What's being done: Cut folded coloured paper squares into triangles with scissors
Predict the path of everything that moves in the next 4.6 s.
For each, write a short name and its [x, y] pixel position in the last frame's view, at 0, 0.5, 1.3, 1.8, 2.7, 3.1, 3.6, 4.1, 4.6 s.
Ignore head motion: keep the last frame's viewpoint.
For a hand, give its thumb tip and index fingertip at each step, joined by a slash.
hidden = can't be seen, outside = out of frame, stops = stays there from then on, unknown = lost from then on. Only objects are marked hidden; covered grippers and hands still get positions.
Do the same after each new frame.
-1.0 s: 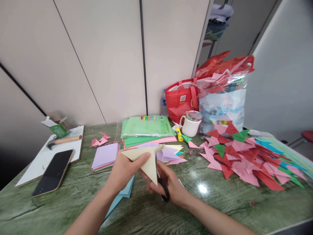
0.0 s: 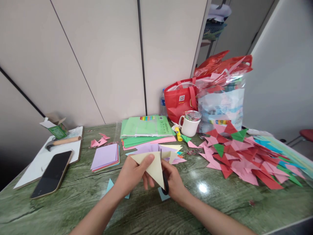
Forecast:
black-handled scissors: [165, 181] [165, 182] [165, 182] [161, 170] [178, 159] [179, 161] [175, 163] [172, 167] [170, 167]
pale yellow folded paper triangle: [152, 165] [153, 165] [154, 165] [144, 164] [131, 188] [125, 201] stops
pale yellow folded paper piece: [169, 155] [169, 154] [168, 154] [168, 160] [164, 172] [163, 163] [156, 156] [155, 150] [155, 152]
left hand: [156, 156]/[157, 172] [158, 160]/[155, 170] [159, 161]/[155, 169] [150, 161]/[147, 170] [155, 174]/[157, 173] [158, 171]/[158, 168] [160, 162]/[161, 168] [155, 155]/[157, 160] [146, 147]/[146, 154]
right hand: [151, 174]/[152, 171] [150, 176]/[152, 169] [150, 176]/[154, 172] [149, 176]/[154, 172] [172, 153]/[178, 148] [173, 154]/[179, 149] [165, 157]/[171, 150] [157, 163]/[166, 151] [156, 165]/[162, 151]

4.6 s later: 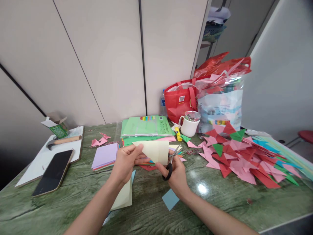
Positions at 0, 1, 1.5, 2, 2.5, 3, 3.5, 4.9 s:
black-handled scissors: [170, 166] [158, 173] [156, 176] [156, 174] stops
pale yellow folded paper piece: [155, 151] [140, 137] [145, 142] stops
left hand: [146, 145]/[146, 152] [143, 145]/[141, 151] [150, 154]/[148, 156] stops
right hand: [156, 163]/[162, 150] [148, 180]/[149, 165] [148, 186]/[144, 173] [149, 182]/[146, 171] [148, 183]/[146, 171] [149, 182]/[146, 171] [148, 182]/[147, 172] [147, 179]/[149, 174]

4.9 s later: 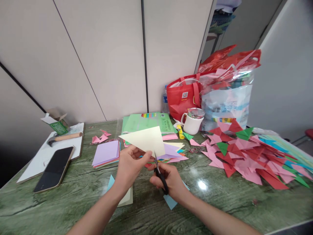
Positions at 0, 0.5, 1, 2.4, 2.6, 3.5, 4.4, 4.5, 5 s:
pale yellow folded paper piece: [147, 140] [148, 140] [149, 142] [149, 143] [149, 143] [149, 143] [150, 147] stops
left hand: [154, 152]/[151, 150] [153, 152]/[150, 154] [153, 150]/[151, 157] [155, 153]/[154, 159] [155, 153]/[154, 158] [155, 152]/[154, 159] [155, 153]/[154, 155] stops

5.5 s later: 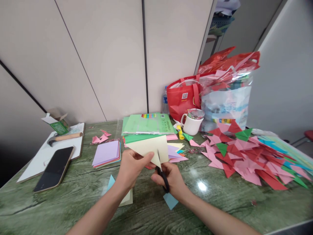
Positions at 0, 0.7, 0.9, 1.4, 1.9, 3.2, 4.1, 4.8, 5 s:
pale yellow folded paper piece: [150, 147] [150, 147] [150, 146] [150, 149] [150, 150] [150, 152] [150, 152] [152, 157] [152, 157]
right hand: [150, 178]/[153, 172] [149, 178]/[156, 174] [149, 177]/[154, 171] [150, 183]/[151, 170] [151, 179]/[154, 174] [151, 176]/[157, 169] [150, 175]/[159, 170] [150, 171]/[155, 157] [151, 171]/[154, 159]

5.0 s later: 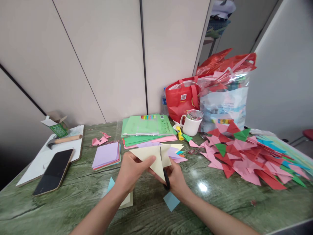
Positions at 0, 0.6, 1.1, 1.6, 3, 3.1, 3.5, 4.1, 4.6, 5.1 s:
black-handled scissors: [165, 175] [167, 178] [167, 178] [167, 179] [200, 183] [199, 185] [190, 185] [186, 194] [176, 154] [179, 150]
pale yellow folded paper piece: [152, 159] [153, 159] [153, 159] [153, 160] [116, 186] stops
pale yellow paper strip: [166, 155] [167, 157] [166, 157] [166, 158] [196, 182] [194, 183] [186, 184] [196, 192] stops
lavender folded paper: [174, 153] [174, 153] [174, 153] [174, 153] [174, 153] [174, 153] [157, 154] [162, 150] [153, 149] [155, 149]
left hand: [157, 158]/[157, 156] [157, 156]/[157, 161] [157, 157]/[156, 164] [157, 157]/[157, 163] [140, 159]/[144, 145] [140, 159]/[144, 145] [142, 146]/[145, 139] [143, 134]/[147, 136] [134, 146]/[117, 120] [160, 163]/[157, 150]
right hand: [151, 173]/[153, 160] [152, 174]/[155, 164] [151, 173]/[156, 168] [151, 174]/[157, 170] [206, 174]/[188, 166] [203, 174]/[187, 169] [193, 174]/[179, 173] [176, 193]/[172, 181] [168, 145]/[176, 146] [169, 144]/[180, 143]

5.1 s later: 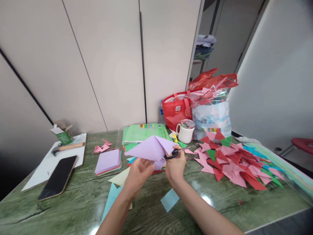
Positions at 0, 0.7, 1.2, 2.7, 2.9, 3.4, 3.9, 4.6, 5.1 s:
black-handled scissors: [174, 154] [170, 163] [166, 163] [151, 170] stops
lavender folded paper: [153, 149] [156, 148] [154, 145] [146, 139] stops
left hand: [157, 163]/[155, 153] [142, 144]/[146, 144] [148, 147]/[146, 153] [144, 145]/[144, 150] [145, 146]/[143, 151] [145, 146]/[143, 151] [144, 146]/[142, 153] [144, 146]/[142, 154] [144, 146]/[143, 152]
right hand: [166, 149]/[174, 148] [156, 159]/[165, 161] [153, 159]/[160, 159] [142, 176]/[143, 171] [142, 177]/[143, 171] [143, 176]/[144, 171] [143, 176]/[143, 171] [143, 177]/[145, 172] [142, 176]/[145, 173]

